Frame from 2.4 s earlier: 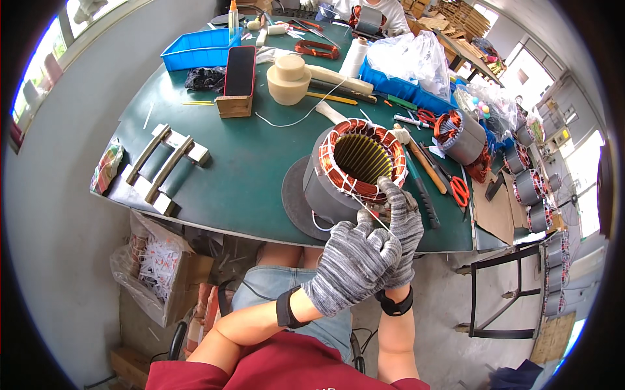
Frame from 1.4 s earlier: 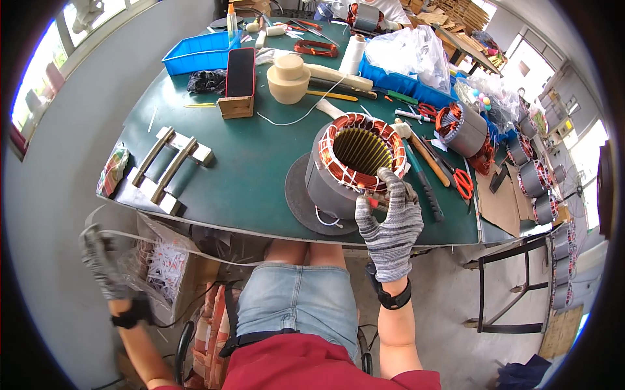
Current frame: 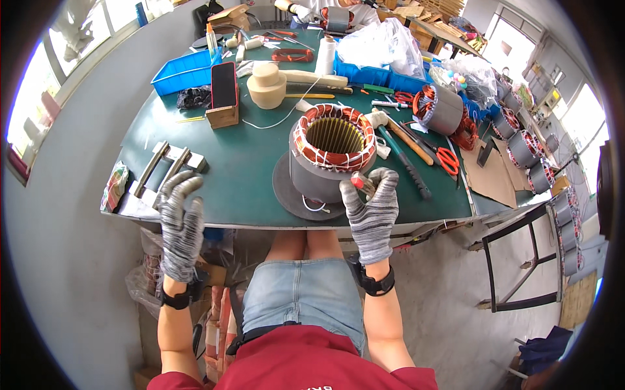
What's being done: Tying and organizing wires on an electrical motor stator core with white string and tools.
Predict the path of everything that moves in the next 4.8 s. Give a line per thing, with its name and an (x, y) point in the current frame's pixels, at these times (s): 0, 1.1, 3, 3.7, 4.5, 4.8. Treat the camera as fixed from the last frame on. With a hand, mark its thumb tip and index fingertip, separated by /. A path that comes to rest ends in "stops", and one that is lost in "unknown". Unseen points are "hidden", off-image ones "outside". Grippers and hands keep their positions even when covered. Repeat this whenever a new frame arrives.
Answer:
white mallet with teal handle: (396, 149) (396, 149) (364, 131) hidden hidden outside
orange lighter: (362, 184) (384, 186) hidden hidden hidden hidden
dark round turntable: (305, 190) (305, 190) (298, 165) (303, 159) (296, 163) hidden
left hand: (194, 202)/(200, 183) (242, 116)/(264, 97) (369, 193)/(296, 150) (362, 198)/(283, 156) (357, 188)/(266, 157) (368, 188)/(277, 157)
right hand: (339, 183)/(368, 176) (392, 192)/(394, 186) (425, 127)/(417, 113) (424, 78)/(414, 82) (446, 96)/(434, 77) (459, 84)/(448, 72)

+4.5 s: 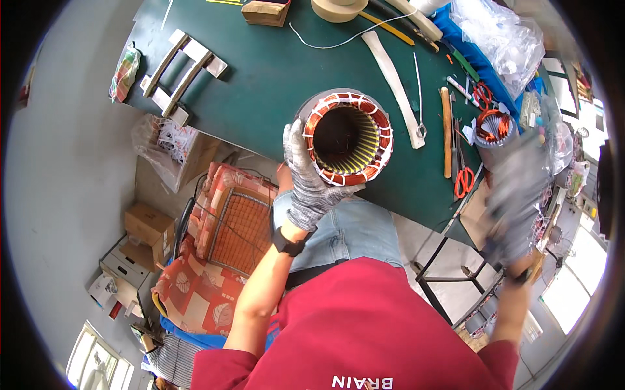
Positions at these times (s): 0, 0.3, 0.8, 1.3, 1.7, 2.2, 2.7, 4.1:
white mallet with teal handle: hidden (580, 85) (476, 142) (374, 188) (389, 178) (393, 157) hidden hidden
left hand: (362, 183)/(290, 126) (369, 190)/(301, 131) (371, 188)/(301, 133) (367, 193)/(299, 128) (361, 194)/(302, 122) (355, 196)/(302, 128) (353, 196)/(304, 124) (366, 197)/(307, 130)
right hand: (500, 178)/(511, 155) (519, 185)/(526, 164) (496, 193)/(509, 170) (473, 202)/(487, 189) (498, 188)/(512, 157) (481, 202)/(484, 179) (494, 211)/(494, 187) (527, 201)/(526, 181)

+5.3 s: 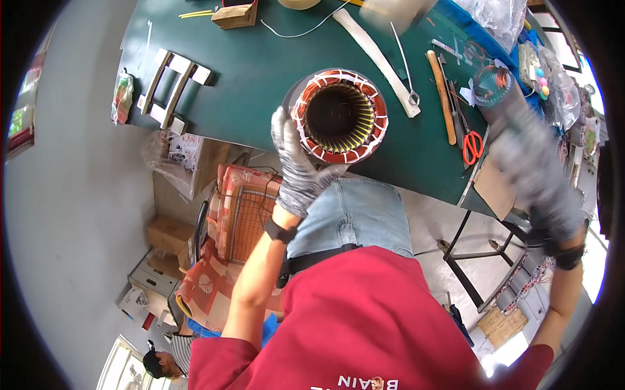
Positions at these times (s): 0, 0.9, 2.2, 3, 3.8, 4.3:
white mallet with teal handle: (459, 54) (440, 115) (509, 12) (418, 156) (430, 109) (433, 108)
beige round shaping plug: (299, 3) (299, 3) (299, 3) outside (369, 117) (381, 113)
left hand: (349, 172)/(284, 116) (333, 171)/(298, 94) (311, 130)/(317, 118) outside (332, 161)/(328, 103) (353, 146)/(358, 126)
right hand: (492, 184)/(487, 164) (464, 194)/(470, 164) (518, 87)/(506, 63) (399, 206)/(409, 202) (420, 142)/(431, 134) (423, 143)/(432, 132)

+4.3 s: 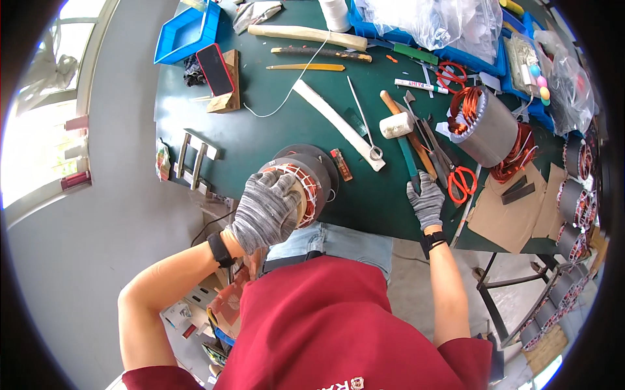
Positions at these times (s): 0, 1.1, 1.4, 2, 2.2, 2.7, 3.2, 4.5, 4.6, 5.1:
white mallet with teal handle: (405, 151) (370, 143) stops
flat white paddle stick: (339, 123) (306, 162) (292, 165) (306, 162) (319, 162) (318, 158) (342, 102) (292, 171) (294, 163) (309, 164)
left hand: (289, 215)/(294, 199) (300, 237)/(306, 221) (301, 242)/(304, 227) (300, 237)/(304, 222) (301, 226)/(301, 211) (300, 230)/(303, 215) (292, 226)/(292, 205) (282, 249)/(297, 236) (283, 248)/(297, 235) (288, 233)/(297, 217)
right hand: (409, 184)/(419, 171) (341, 182)/(340, 171) (340, 176)/(331, 161) (349, 188)/(339, 180) (343, 196)/(351, 184) (343, 197)/(353, 188) (358, 168)/(353, 164) (322, 175)/(330, 167) (326, 169)/(334, 162) (337, 197)/(344, 188)

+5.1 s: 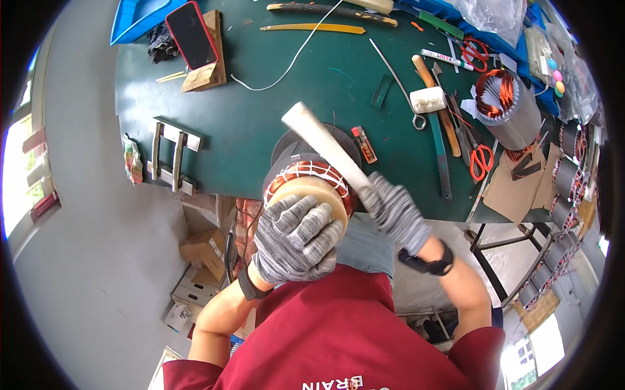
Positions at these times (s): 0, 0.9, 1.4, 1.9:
flat white paddle stick: (328, 148) (321, 111) (314, 145) (300, 138)
right hand: (370, 187)/(373, 175) (374, 158)/(365, 141) (368, 171)/(364, 161) (358, 147)/(356, 139)

